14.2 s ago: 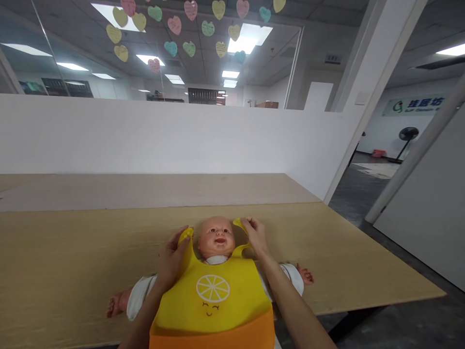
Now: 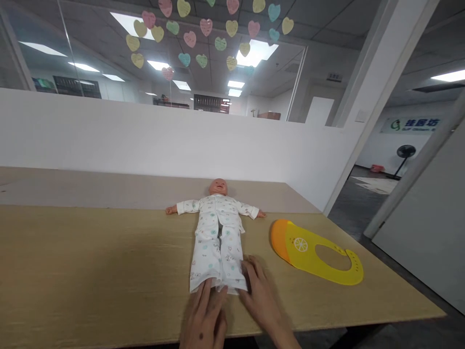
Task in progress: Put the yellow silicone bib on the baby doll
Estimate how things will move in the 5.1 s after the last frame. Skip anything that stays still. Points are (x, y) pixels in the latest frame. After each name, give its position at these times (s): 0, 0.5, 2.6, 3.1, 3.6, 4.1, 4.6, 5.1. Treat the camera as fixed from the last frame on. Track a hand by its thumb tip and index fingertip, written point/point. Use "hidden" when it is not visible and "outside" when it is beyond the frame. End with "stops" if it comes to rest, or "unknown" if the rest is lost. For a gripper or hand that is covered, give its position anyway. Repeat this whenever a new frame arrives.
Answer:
yellow silicone bib with orange pocket: (307, 249) (307, 249) (307, 246) (273, 312) (227, 256) (220, 198) (214, 201) (212, 211)
left hand: (217, 315)/(226, 289) (229, 314)/(233, 283) unknown
right hand: (246, 291)/(240, 264) (247, 290)/(241, 265) (323, 238)/(317, 230) (299, 249)/(280, 238) (259, 200)/(246, 188) (243, 162)/(238, 157) (232, 173)/(230, 169) unknown

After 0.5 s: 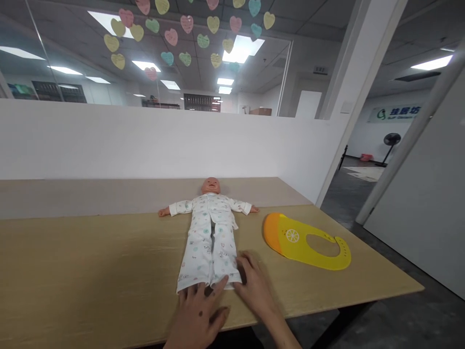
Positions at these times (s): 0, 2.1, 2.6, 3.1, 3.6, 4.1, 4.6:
yellow silicone bib with orange pocket: (299, 239) (298, 238) (261, 303) (217, 253) (210, 197) (207, 201) (206, 210)
right hand: (241, 285)/(235, 261) (311, 229)/(306, 221) (280, 240)/(264, 231) (241, 196)/(231, 186) (230, 160)/(225, 156) (222, 171)/(220, 168) unknown

